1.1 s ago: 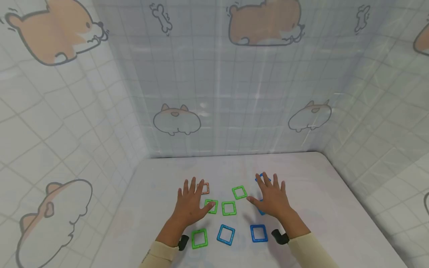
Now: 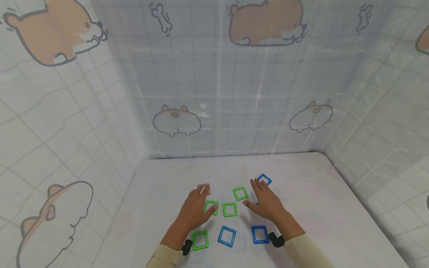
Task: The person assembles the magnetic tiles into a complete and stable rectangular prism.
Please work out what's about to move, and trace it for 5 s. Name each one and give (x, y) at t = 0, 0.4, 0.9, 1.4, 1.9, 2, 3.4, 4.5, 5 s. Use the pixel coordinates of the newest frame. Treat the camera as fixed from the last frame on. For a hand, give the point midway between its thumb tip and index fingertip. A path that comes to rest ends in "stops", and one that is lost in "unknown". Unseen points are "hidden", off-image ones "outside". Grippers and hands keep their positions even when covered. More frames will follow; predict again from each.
green square magnetic tile: (212, 208) (212, 208) (212, 208) (212, 208) (212, 207) (212, 207) (216, 208) (221, 210) (220, 210)
left hand: (207, 197) (209, 201) (209, 204) (208, 205) (205, 207) (205, 207) (209, 210) (213, 211) (203, 205)
right hand: (242, 193) (238, 197) (234, 204) (232, 207) (229, 208) (229, 208) (228, 209) (233, 211) (235, 209)

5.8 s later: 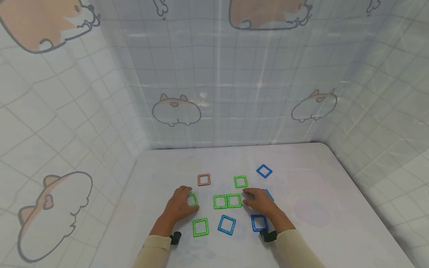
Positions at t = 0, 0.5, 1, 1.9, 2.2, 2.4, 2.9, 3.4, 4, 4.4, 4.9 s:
green square magnetic tile: (191, 201) (191, 201) (192, 201) (198, 201) (202, 199) (204, 198) (208, 197) (213, 197) stops
left hand: (188, 199) (183, 202) (185, 205) (191, 203) (197, 202) (200, 199) (204, 197) (208, 198) (210, 199) stops

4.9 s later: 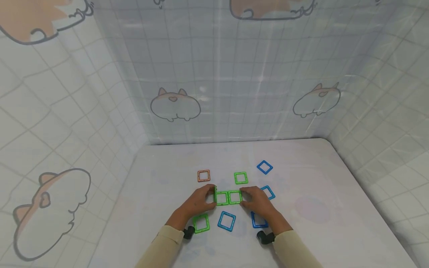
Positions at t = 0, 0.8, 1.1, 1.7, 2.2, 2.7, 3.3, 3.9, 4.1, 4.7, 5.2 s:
right hand: (234, 198) (235, 196) (237, 193) (239, 181) (239, 179) (238, 178) (237, 180) (238, 179) stops

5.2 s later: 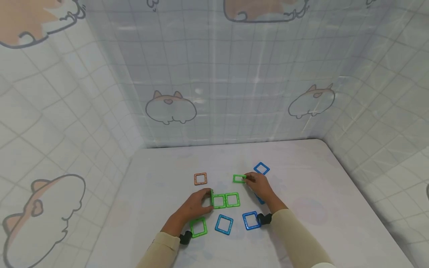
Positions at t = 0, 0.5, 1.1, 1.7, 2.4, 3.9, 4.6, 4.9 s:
green square magnetic tile: (239, 179) (236, 180) (227, 184) (222, 187) (219, 194) stops
right hand: (238, 179) (234, 181) (225, 185) (219, 188) (217, 195) stops

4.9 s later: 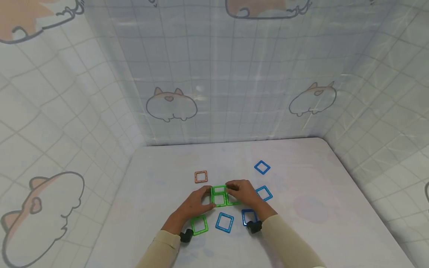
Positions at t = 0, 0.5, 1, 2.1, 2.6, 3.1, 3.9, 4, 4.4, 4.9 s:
blue square magnetic tile: (263, 194) (263, 194) hidden (266, 192) (267, 192) (268, 194) (267, 187) stops
right hand: (219, 190) (228, 185) (241, 185) (260, 191) (264, 195) (265, 198) (268, 190) stops

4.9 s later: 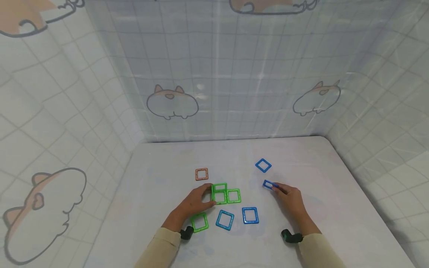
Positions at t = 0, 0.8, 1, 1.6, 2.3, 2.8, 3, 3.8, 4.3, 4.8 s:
blue square magnetic tile: (269, 185) (253, 187) (248, 185) (237, 185) stops
right hand: (269, 188) (251, 189) (246, 187) (234, 187) stops

